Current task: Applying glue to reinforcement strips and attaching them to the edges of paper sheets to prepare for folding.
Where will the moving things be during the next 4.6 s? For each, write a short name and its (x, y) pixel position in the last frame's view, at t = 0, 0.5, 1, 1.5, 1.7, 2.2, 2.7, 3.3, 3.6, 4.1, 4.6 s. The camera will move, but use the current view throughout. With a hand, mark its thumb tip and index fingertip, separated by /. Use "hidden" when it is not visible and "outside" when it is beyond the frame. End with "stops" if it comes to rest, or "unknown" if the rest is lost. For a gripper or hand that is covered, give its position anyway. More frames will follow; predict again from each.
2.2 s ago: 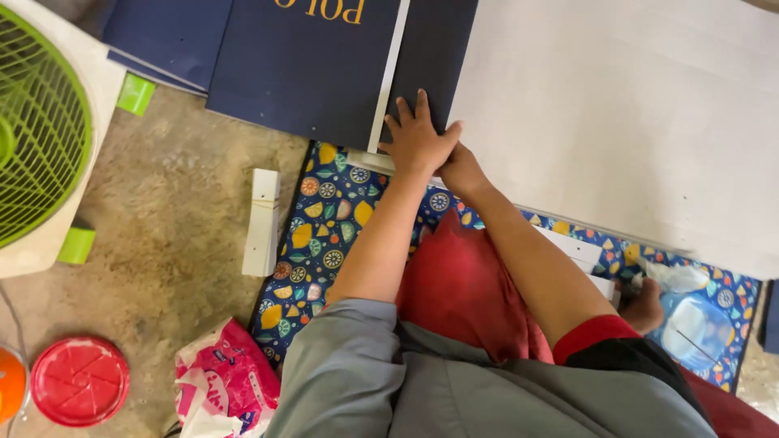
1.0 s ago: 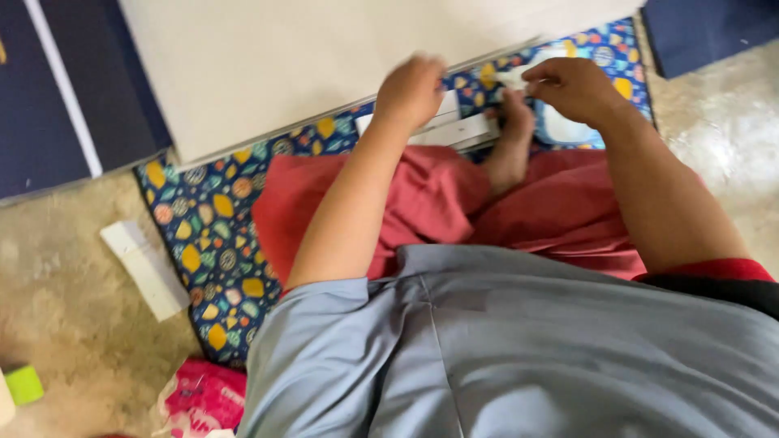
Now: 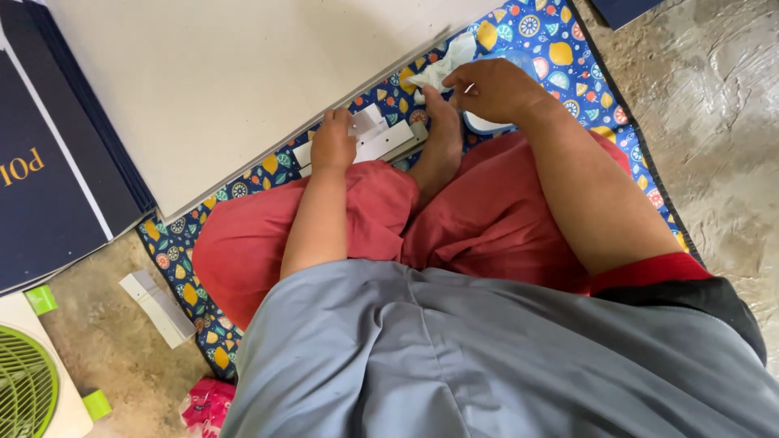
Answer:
white reinforcement strip with two holes: (364, 122) (423, 101) (429, 126) (419, 120) (408, 126) (413, 124) (405, 124) (400, 121) (401, 122) (407, 122) (421, 123)
thin glue brush: (508, 128) (510, 117) (513, 105) (510, 105) (509, 109) (488, 108) (478, 123) (474, 123) (470, 124) (459, 107) (436, 103)
left hand: (350, 139)/(349, 124) (416, 108)/(418, 99) (426, 115)/(430, 102) (406, 116)/(426, 99) (392, 117)/(411, 113) (404, 127)/(417, 114) (397, 129)/(403, 118) (390, 128)/(398, 117) (388, 128)/(395, 120) (385, 128)/(406, 121) (400, 131)/(413, 125)
right hand: (461, 102)/(450, 85) (435, 94)/(425, 85) (523, 109)/(527, 90) (525, 113)/(543, 96) (539, 104)/(544, 102) (492, 105)/(493, 101) (485, 113)/(483, 110) (477, 105)/(483, 109) (475, 103)/(480, 108) (492, 79)/(498, 82) (468, 88)/(483, 85)

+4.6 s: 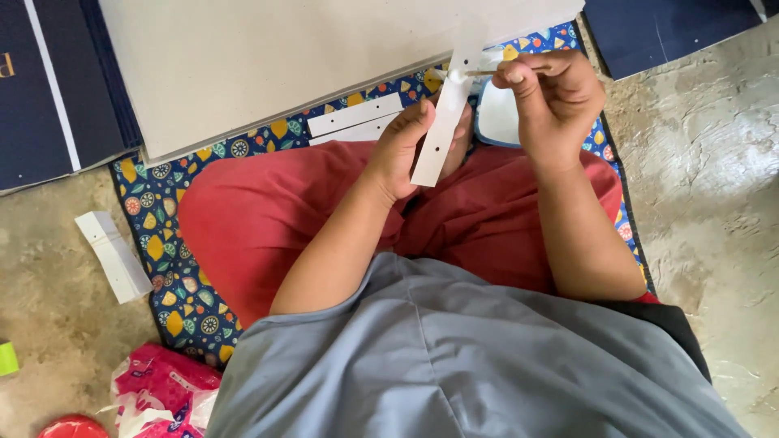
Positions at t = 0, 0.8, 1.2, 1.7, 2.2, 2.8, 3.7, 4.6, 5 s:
white reinforcement strip with two holes: (449, 105) (447, 96) (450, 88) (447, 88) (452, 95) (461, 95) (454, 95) (428, 97) (440, 112)
thin glue brush: (484, 73) (490, 71) (465, 127) (460, 136) (477, 118) (480, 118) (501, 98) (529, 116) (536, 112)
left hand: (427, 109)/(441, 105) (417, 97)/(441, 96) (418, 93)/(437, 91) (420, 90)/(439, 85) (421, 104)/(439, 105) (431, 112)/(449, 105) (421, 104)/(438, 108) (418, 102)/(422, 82) (437, 135)/(436, 78)
right hand: (510, 69)/(526, 68) (521, 75)/(528, 72) (485, 130)/(496, 123) (472, 145)/(480, 140) (494, 125)/(500, 118) (497, 126)/(509, 119) (528, 111)/(540, 104) (536, 116)/(542, 104) (479, 125)/(466, 85)

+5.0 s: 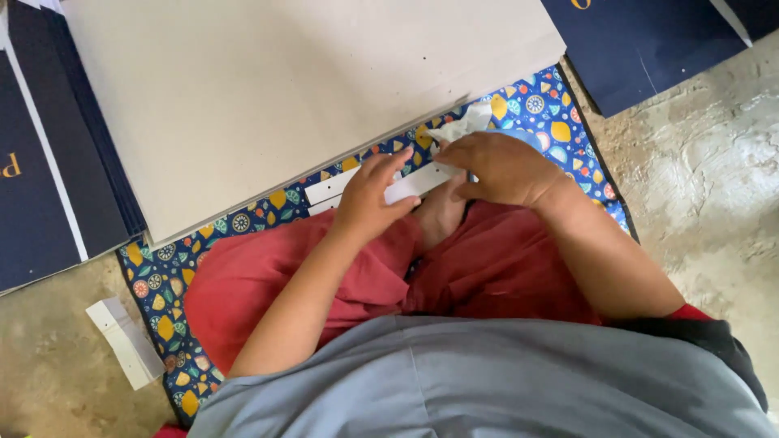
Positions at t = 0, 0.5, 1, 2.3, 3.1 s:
white reinforcement strip with two holes: (417, 183) (434, 151) (509, 48) (491, 61) (461, 72)
left hand: (418, 202)/(412, 151) (377, 178)/(387, 133) (409, 145)/(396, 135) (392, 158)/(396, 145) (413, 156)/(408, 163)
right hand: (455, 196)/(441, 158) (470, 156)/(464, 133) (498, 103)/(512, 79) (488, 111)/(504, 81) (452, 126)/(453, 111)

